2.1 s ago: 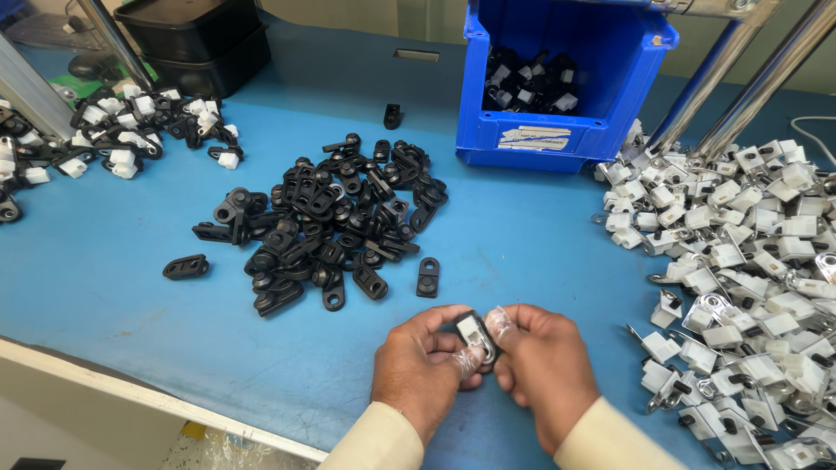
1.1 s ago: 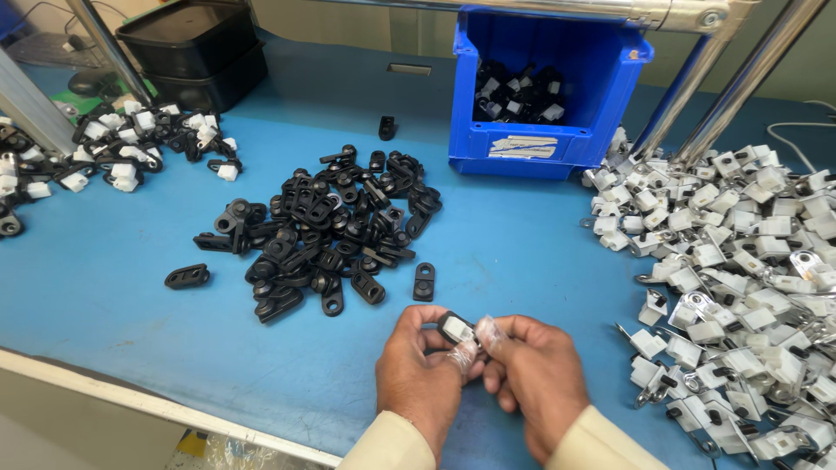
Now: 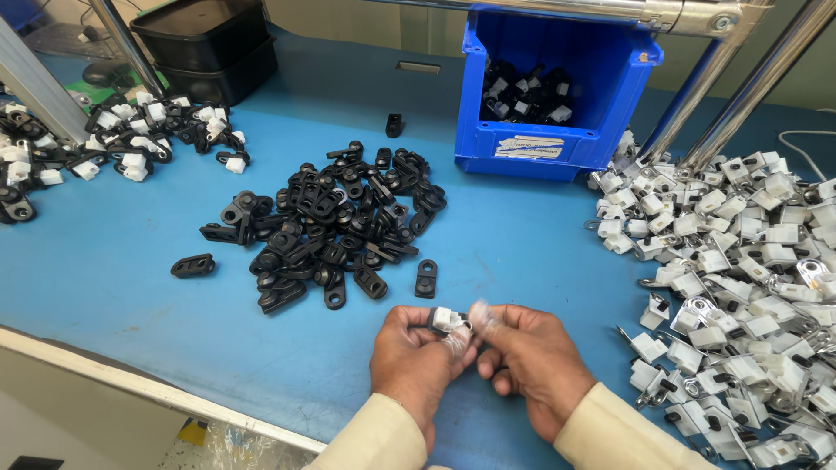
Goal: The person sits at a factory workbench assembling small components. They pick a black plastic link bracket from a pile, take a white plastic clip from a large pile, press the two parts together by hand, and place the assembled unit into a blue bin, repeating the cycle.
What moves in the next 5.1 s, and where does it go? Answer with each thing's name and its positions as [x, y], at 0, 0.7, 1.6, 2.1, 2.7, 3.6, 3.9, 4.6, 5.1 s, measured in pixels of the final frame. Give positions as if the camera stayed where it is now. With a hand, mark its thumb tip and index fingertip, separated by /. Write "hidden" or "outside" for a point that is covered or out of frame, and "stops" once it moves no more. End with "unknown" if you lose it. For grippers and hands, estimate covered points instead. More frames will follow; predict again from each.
black bracket with white clip assembly: [448, 320] [481, 322] [481, 328] [478, 331] [475, 330] [484, 327] [480, 325] [486, 328] [501, 356]
left hand: [465, 325]/[443, 319] [473, 329]/[477, 326] [481, 328]/[477, 336] [477, 328]/[475, 338] [471, 328]/[472, 333] [477, 324]/[477, 338] [479, 325]/[473, 334] [476, 322]/[473, 332] [511, 373]/[481, 338]
right hand: [478, 315]/[474, 337] [490, 302]/[484, 317] [503, 294]/[486, 317] [505, 290]/[488, 315] [493, 305]/[487, 329] [501, 336]/[492, 340] [506, 325]/[492, 328] [509, 402]/[490, 351] [523, 340]/[509, 329]

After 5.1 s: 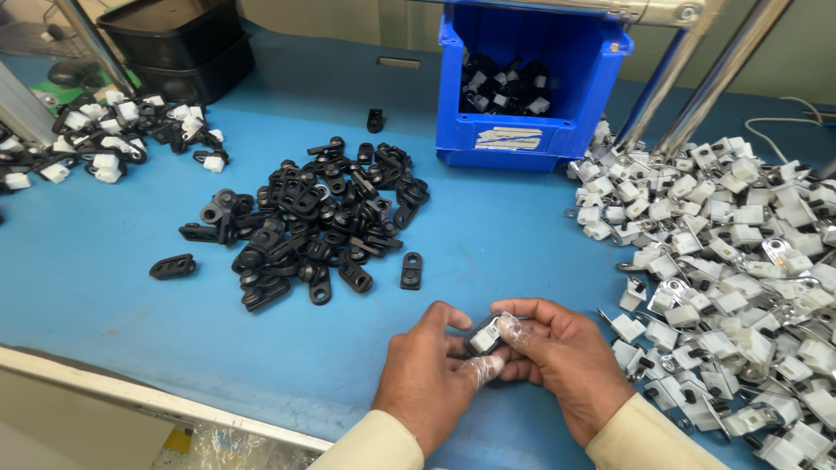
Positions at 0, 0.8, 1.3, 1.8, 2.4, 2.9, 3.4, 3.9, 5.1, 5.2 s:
black bracket with white clip assembly: [485, 337] [514, 94] hidden hidden hidden hidden hidden hidden hidden hidden
black plastic link bracket: [411, 270] [411, 270] [411, 270] [411, 270] [415, 271] [432, 299] [434, 301] [436, 302] hidden hidden
white plastic clip with metal tab: [627, 328] [627, 328] [627, 328] [611, 330] [528, 296] [510, 307] [503, 312] [530, 305] [480, 289] [477, 289]
left hand: [496, 356]/[467, 324] [405, 282]/[405, 287] [475, 112]/[476, 103] unknown
right hand: [507, 325]/[494, 316] [505, 271]/[498, 265] [495, 346]/[487, 338] [601, 331]/[593, 319] [513, 310]/[529, 280] [507, 315]/[511, 292] [502, 317]/[504, 293] [527, 314]/[543, 285] [485, 305]/[492, 279] [481, 305]/[486, 280]

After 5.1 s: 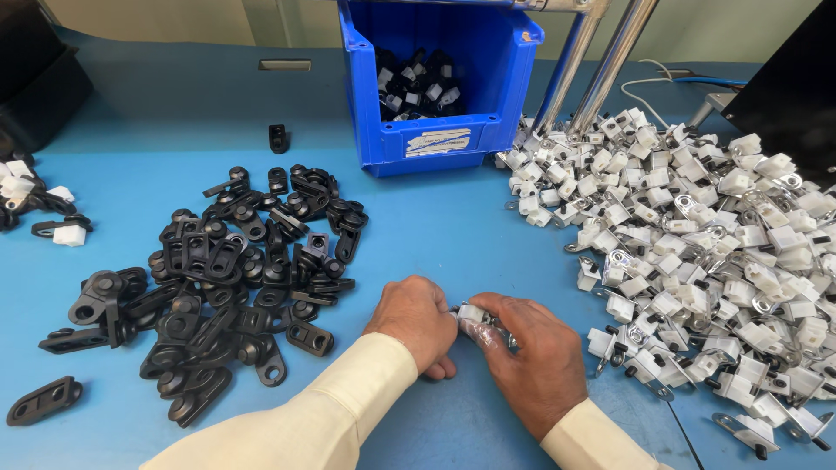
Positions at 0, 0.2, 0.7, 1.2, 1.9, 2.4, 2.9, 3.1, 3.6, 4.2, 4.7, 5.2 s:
black plastic link bracket: hidden hidden [476, 327] [471, 325] [461, 299] [452, 305] [462, 320] [463, 321] [454, 315] [454, 321] [453, 315] [449, 312]
white plastic clip with metal tab: [473, 317] [471, 319] [468, 310] [472, 300] [472, 288] [462, 302] [460, 318] [463, 320] [454, 314] [455, 320] [450, 311] [447, 310]
left hand: [442, 320]/[448, 331] [435, 317]/[447, 331] [462, 313]/[447, 329] [474, 315]/[455, 336] [463, 308]/[448, 291] [475, 328]/[453, 288] [472, 338]/[463, 301] [473, 337]/[467, 306] [470, 327]/[454, 306] [474, 326]/[456, 314] [465, 319]/[446, 308] [464, 315]/[442, 305]
right hand: [477, 328]/[477, 300] [473, 331]/[473, 303] [477, 313]/[468, 294] [480, 305]/[462, 291] [479, 294]/[470, 270] [473, 290]/[465, 293] [474, 313]/[479, 321] [476, 308]/[479, 319] [481, 322]/[476, 330] [475, 311]/[470, 330] [478, 300]/[469, 323] [477, 301]/[468, 321]

